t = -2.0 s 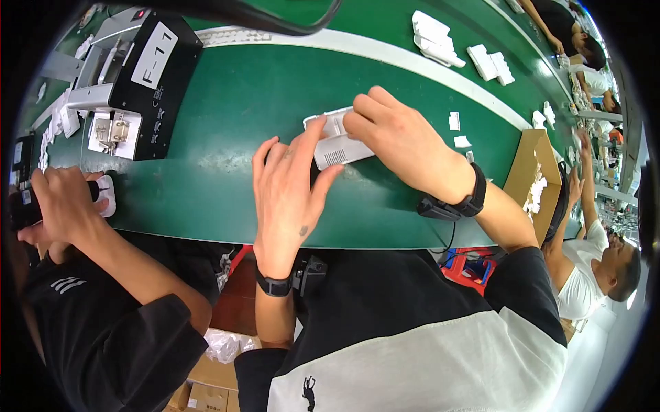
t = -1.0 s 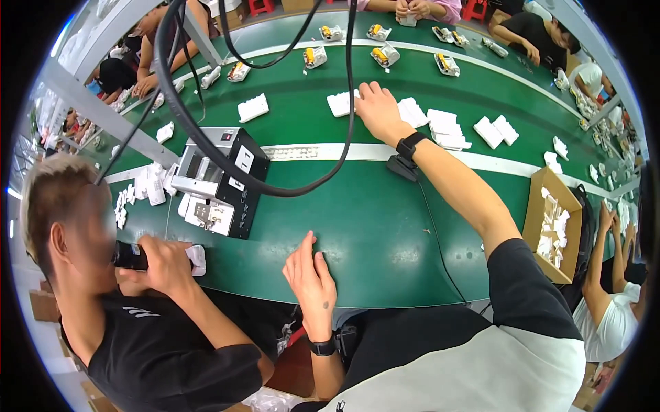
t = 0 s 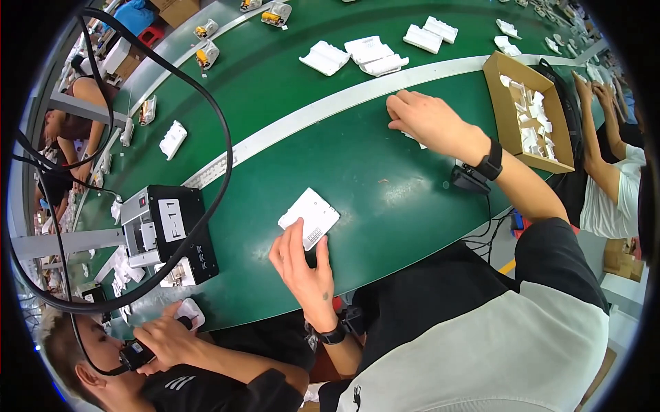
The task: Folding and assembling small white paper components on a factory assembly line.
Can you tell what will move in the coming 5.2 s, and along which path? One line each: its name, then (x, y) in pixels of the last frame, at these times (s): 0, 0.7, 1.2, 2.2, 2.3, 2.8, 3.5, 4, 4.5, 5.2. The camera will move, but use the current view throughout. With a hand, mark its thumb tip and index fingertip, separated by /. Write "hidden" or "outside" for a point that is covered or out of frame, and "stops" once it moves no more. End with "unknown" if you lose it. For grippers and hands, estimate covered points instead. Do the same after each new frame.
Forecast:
white plastic shell: (309, 218) (303, 217) (301, 219) (312, 215) (309, 214) (355, 54) stops
white plastic shell: hidden hidden (211, 304) (211, 304) (211, 304) (215, 297) (301, 225) (340, 211) (337, 203) (296, 58)
white plastic shell: (172, 139) (172, 139) (172, 139) (172, 139) (172, 139) (172, 139) (172, 139) hidden hidden (222, 100)
small white plastic piece: (398, 124) (365, 138) (323, 197) hidden hidden hidden hidden hidden hidden hidden
small white plastic piece: hidden hidden (407, 151) (407, 151) (407, 151) (407, 151) (391, 173) (335, 201) hidden hidden
left hand: (321, 240)/(299, 221) (316, 242)/(300, 220) (322, 236)/(303, 218) (323, 233)/(303, 213) (319, 238)/(297, 220) (235, 293)/(216, 289) (318, 243)/(293, 228) (351, 230)/(326, 208) (345, 226)/(326, 203) (316, 237)/(296, 221)
right hand: (396, 125)/(396, 112) (371, 145)/(362, 134) (327, 196)/(325, 189) (319, 210)/(318, 201) (317, 208)/(315, 200) (411, 132)/(414, 120) (400, 161)/(396, 158) (353, 201)/(352, 196) (343, 193)/(342, 192) (242, 97)/(234, 87)

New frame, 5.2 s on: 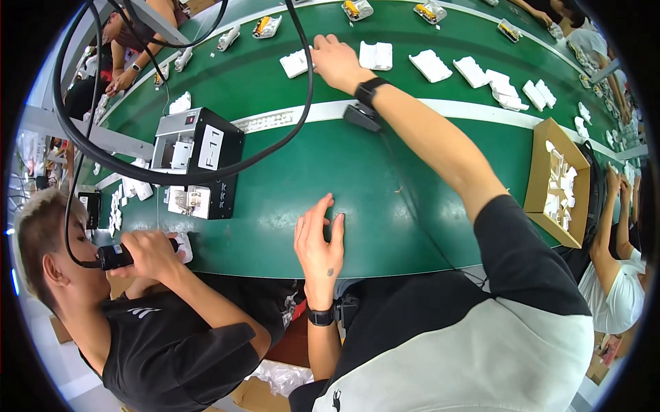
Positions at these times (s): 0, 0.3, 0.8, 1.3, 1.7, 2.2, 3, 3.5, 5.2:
white plastic shell: (296, 64) (304, 146) (362, 197) (349, 198) (347, 200) (340, 210) (390, 75) stops
white plastic shell: hidden hidden hidden hidden (248, 268) (248, 268) (341, 203) (369, 204) (385, 61)
small white plastic piece: (477, 175) (477, 175) (480, 171) (364, 195) (363, 191) hidden hidden hidden hidden
small white plastic piece: hidden (497, 189) (497, 189) (497, 189) (497, 189) (495, 187) (493, 184) (432, 178) hidden
left hand: (338, 220)/(326, 197) (319, 214)/(294, 192) (353, 224)/(347, 202) (364, 224)/(347, 196) (367, 226)/(350, 198) (359, 231)/(347, 207) (334, 232)/(321, 199) (372, 226)/(361, 197) (331, 217)/(313, 198)
right hand: (315, 70)/(311, 57) (324, 160)/(316, 151) (482, 183)/(486, 170) (375, 200)/(375, 193) (376, 198)/(379, 195) (370, 196)/(363, 194) (496, 185)/(501, 179) (442, 172)/(444, 170) (338, 74)/(329, 62)

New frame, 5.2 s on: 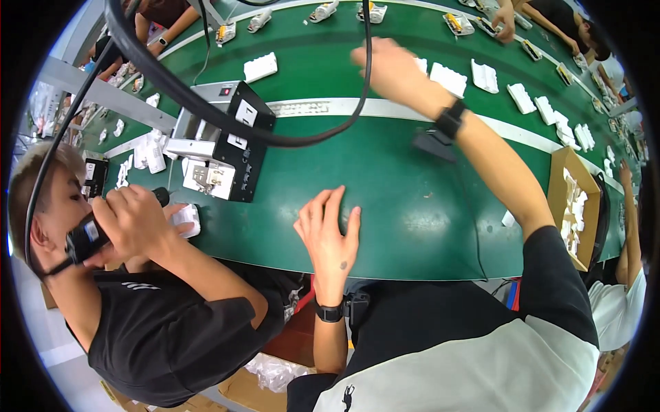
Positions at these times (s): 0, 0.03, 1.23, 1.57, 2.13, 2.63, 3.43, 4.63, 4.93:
white plastic shell: (260, 67) (260, 67) (420, 203) (424, 203) (424, 206) (409, 85) (425, 67) stops
cardboard box of small white parts: (573, 206) (573, 206) (573, 206) (573, 206) (573, 206) (573, 206) (566, 202) (550, 196) (550, 196)
small white plastic piece: (507, 218) (507, 218) (501, 223) (437, 204) hidden hidden hidden hidden hidden
handful of small white plastic pieces: hidden hidden hidden hidden hidden hidden hidden (574, 210) (592, 215)
left hand: (354, 214)/(338, 192) (355, 214)/(340, 192) (399, 245)/(401, 221) (410, 235)/(409, 223) (416, 234)/(412, 225) (372, 213)/(362, 181) (412, 237)/(417, 215) (348, 220)/(341, 204) (350, 218)/(344, 202)
right hand: (375, 73)/(367, 60) (352, 77)/(340, 65) (504, 227)/(498, 212) (447, 206)/(445, 200) (435, 213)/(430, 203) (436, 125)/(436, 106) (584, 248)/(584, 253) (571, 208)/(574, 198) (585, 211)/(584, 200)

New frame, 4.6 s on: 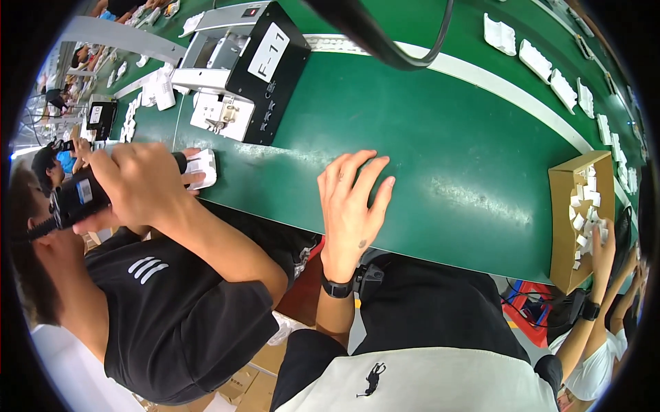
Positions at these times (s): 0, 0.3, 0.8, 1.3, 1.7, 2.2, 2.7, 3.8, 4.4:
white plastic shell: hidden hidden hidden hidden hidden (240, 180) (272, 165) (469, 165) (465, 163)
handful of small white plastic pieces: (598, 232) (619, 252) (519, 172) (516, 167) (516, 167) (502, 161) (542, 164) stops
small white plastic piece: hidden hidden (379, 76) (373, 68) (369, 62) hidden hidden hidden hidden
small white plastic piece: hidden hidden hidden hidden hidden hidden (514, 163) (477, 169) hidden
left hand: (387, 182)/(382, 162) (390, 180)/(386, 160) (385, 179)/(382, 151) (377, 80)/(360, 50) (382, 73)/(368, 46) (473, 169)/(483, 128) (309, 173)/(289, 157) (440, 188)/(451, 158) (442, 185)/(451, 156)
right hand: (596, 228)/(600, 219) (614, 244)/(615, 232) (513, 177)/(519, 157) (544, 173)/(556, 150) (515, 177)/(536, 141) (496, 176)/(506, 152) (515, 174)/(523, 158) (491, 174)/(492, 166) (466, 158)/(470, 153)

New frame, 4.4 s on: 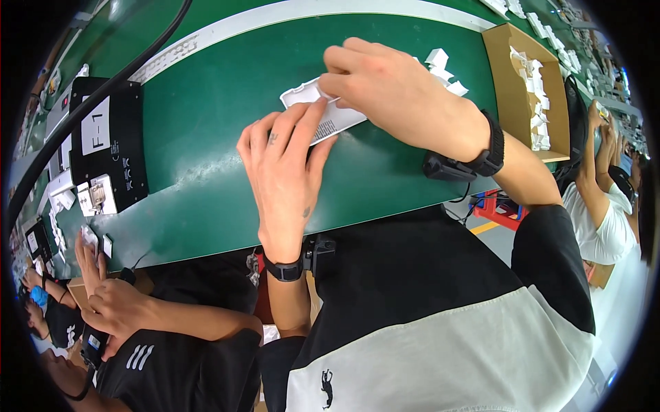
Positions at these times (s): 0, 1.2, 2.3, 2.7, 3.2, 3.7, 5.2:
white plastic shell: (323, 108) (316, 109) (310, 25) outside stops
white plastic shell: hidden hidden hidden hidden hidden (124, 240) (313, 134)
small white plastic piece: hidden hidden hidden hidden hidden (499, 101) (319, 115)
left hand: (330, 138)/(322, 103) (329, 136)/(319, 103) (298, 136)/(262, 97) (227, 185)/(203, 170) (232, 178)/(207, 157) (228, 183)/(206, 166) (333, 163)/(313, 130)
right hand: (342, 97)/(344, 89) (344, 98)/(344, 88) (325, 31)/(322, 19) (389, 75)/(384, 49) (469, 90)/(461, 79) (510, 93)/(502, 92) (346, 120)/(349, 116)

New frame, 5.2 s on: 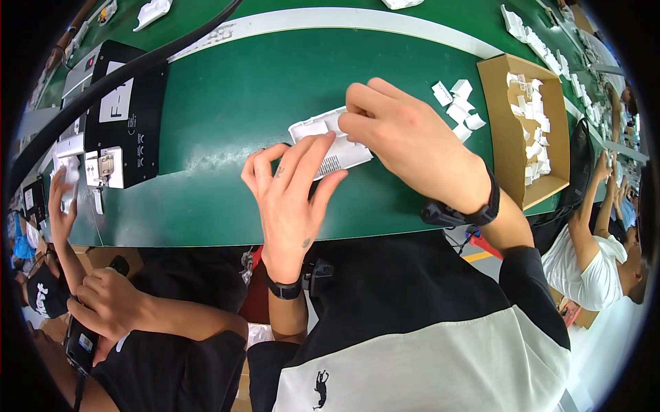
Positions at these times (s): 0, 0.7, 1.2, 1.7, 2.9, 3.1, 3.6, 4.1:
white plastic shell: (330, 142) (335, 148) outside stops
white plastic shell: (153, 12) (153, 12) (153, 12) (153, 12) (306, 138) (300, 138) stops
small white plastic piece: hidden hidden hidden (443, 89) (327, 115) (331, 122) (356, 111) (362, 99)
left hand: (341, 171)/(327, 137) (333, 166)/(329, 135) (251, 188)/(229, 168) (217, 20)/(208, 9) (332, 158)/(320, 128) (331, 160)/(322, 127) (328, 159)/(314, 127) (333, 157)/(311, 124)
right hand: (359, 132)/(364, 129) (348, 131)/(347, 127) (421, 60)/(426, 40) (444, 95)/(448, 86) (341, 123)/(341, 118) (336, 126)/(339, 120) (368, 112)/(357, 103) (372, 97)/(371, 85)

